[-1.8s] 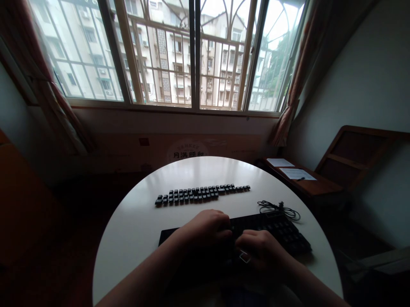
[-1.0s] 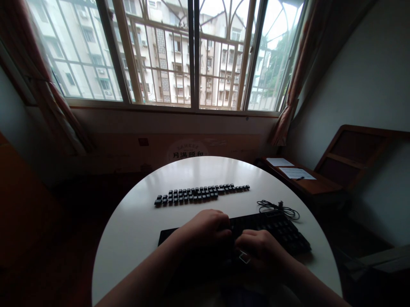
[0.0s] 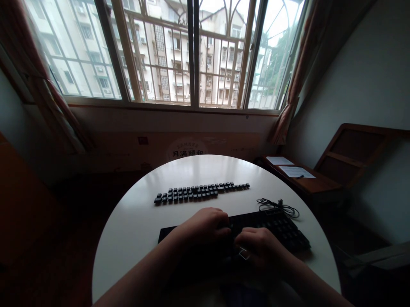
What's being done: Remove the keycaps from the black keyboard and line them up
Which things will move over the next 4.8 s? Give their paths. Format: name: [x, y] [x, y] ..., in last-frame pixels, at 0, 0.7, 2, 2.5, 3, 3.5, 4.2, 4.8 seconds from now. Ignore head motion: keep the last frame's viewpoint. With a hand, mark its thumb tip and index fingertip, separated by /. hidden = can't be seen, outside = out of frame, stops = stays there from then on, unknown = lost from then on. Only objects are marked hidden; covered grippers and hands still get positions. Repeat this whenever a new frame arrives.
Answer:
wire keycap puller: [247, 254] [247, 255] [255, 239] [256, 238] [253, 237] [245, 193] [235, 196] [235, 193]
black keycap: hidden hidden [240, 228] [240, 229] [238, 230] [232, 191] [224, 197] [224, 196]
left hand: [228, 234]/[228, 231] [229, 233]/[228, 231] [241, 233]/[236, 237] [240, 231]/[235, 234] [237, 237]/[235, 238] [217, 219]/[206, 225] [205, 221]/[193, 230] [204, 221]/[192, 231]
right hand: [242, 251]/[240, 252] [243, 251]/[240, 252] [244, 237]/[237, 226] [243, 237]/[242, 230] [242, 237]/[239, 231] [235, 194]/[233, 191] [228, 200]/[225, 196] [228, 194]/[224, 194]

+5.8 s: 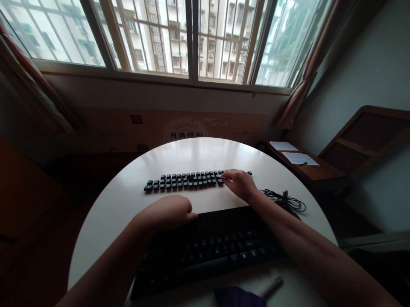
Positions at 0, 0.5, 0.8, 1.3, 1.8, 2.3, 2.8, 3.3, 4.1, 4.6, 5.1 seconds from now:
wire keycap puller: [232, 181] [281, 194] [297, 202] [303, 212] [300, 208] [288, 212] [281, 210] [279, 211] [278, 213] [289, 208] [285, 219]
left hand: [197, 218]/[184, 226] [198, 218]/[184, 225] [198, 218]/[184, 224] [196, 204]/[180, 215] [193, 202]/[176, 214] [196, 208]/[177, 218] [197, 211]/[178, 220] [196, 212]/[179, 222] stops
right hand: [224, 180]/[222, 179] [293, 169]/[259, 186] [286, 199]/[279, 198] [296, 203]/[289, 208] [296, 202]/[288, 209] [279, 204]/[276, 214] [273, 204]/[271, 213] [272, 205]/[271, 214] [272, 206]/[269, 215] [283, 200]/[278, 209] [278, 212]/[273, 219]

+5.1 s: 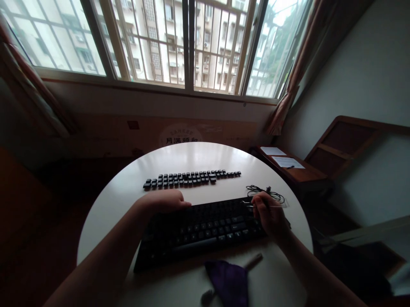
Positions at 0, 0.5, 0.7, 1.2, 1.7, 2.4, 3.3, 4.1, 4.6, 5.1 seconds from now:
wire keycap puller: [263, 205] [207, 177] [208, 169] [226, 161] [210, 182] [226, 169] hidden hidden hidden [266, 147]
black keycap: [247, 206] [197, 192] [196, 179] [202, 186] [201, 184] [214, 170] [217, 180] stops
left hand: [192, 206]/[176, 214] [200, 181]/[202, 197] [201, 182]/[203, 194] [210, 189]/[201, 198] [208, 193]/[200, 198] [209, 209]/[202, 210] [207, 212]/[198, 214] [207, 214]/[197, 215] [208, 215]/[196, 216] [204, 215]/[190, 214]
right hand: [257, 199]/[254, 206] [197, 183]/[200, 192] [198, 172]/[199, 183] [216, 159]/[214, 170] [206, 194]/[202, 191] [217, 179]/[214, 176] [221, 183]/[218, 182] [220, 182]/[217, 182] [220, 181]/[217, 180] [271, 127]/[246, 151]

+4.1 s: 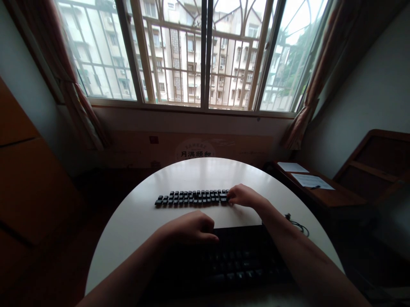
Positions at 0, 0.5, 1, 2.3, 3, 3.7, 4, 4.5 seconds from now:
wire keycap puller: hidden hidden [281, 176] [276, 233] [282, 227] [236, 223] [240, 224] [251, 227]
left hand: [217, 243]/[206, 241] [217, 243]/[205, 242] [213, 242]/[198, 239] [213, 242]/[200, 238] [214, 240]/[201, 238] [220, 219]/[212, 226] [220, 217]/[217, 222] [219, 215]/[212, 223]
right hand: [232, 203]/[229, 202] [232, 201]/[229, 200] [286, 156]/[259, 176] [268, 230]/[267, 240] [273, 222]/[273, 229] [227, 222]/[226, 228] [231, 223]/[225, 227] [243, 219]/[232, 222]

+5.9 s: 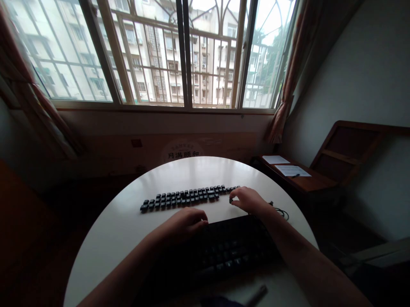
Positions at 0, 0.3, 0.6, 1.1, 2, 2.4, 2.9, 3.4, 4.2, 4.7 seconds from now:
wire keycap puller: [238, 200] hidden hidden hidden hidden hidden [228, 199] [242, 204] [273, 213] [269, 213]
black keycap: [231, 200] [228, 202] [228, 200] [226, 200] [227, 200] [224, 199] [222, 197] stops
left hand: [207, 224]/[207, 229] [206, 226]/[206, 230] [206, 226]/[206, 230] [205, 227]/[206, 231] [204, 227]/[205, 230] [204, 228]/[205, 231] [204, 228]/[205, 231] [204, 228]/[205, 230] [201, 226]/[196, 231] [202, 228]/[195, 232]
right hand: [233, 203]/[230, 201] [230, 206]/[226, 203] [230, 204]/[225, 201] [230, 202]/[225, 197] [229, 201]/[226, 199] [227, 200]/[224, 198] [225, 201]/[220, 196] [228, 190]/[222, 185] [265, 209]/[265, 218] [261, 207]/[260, 216]

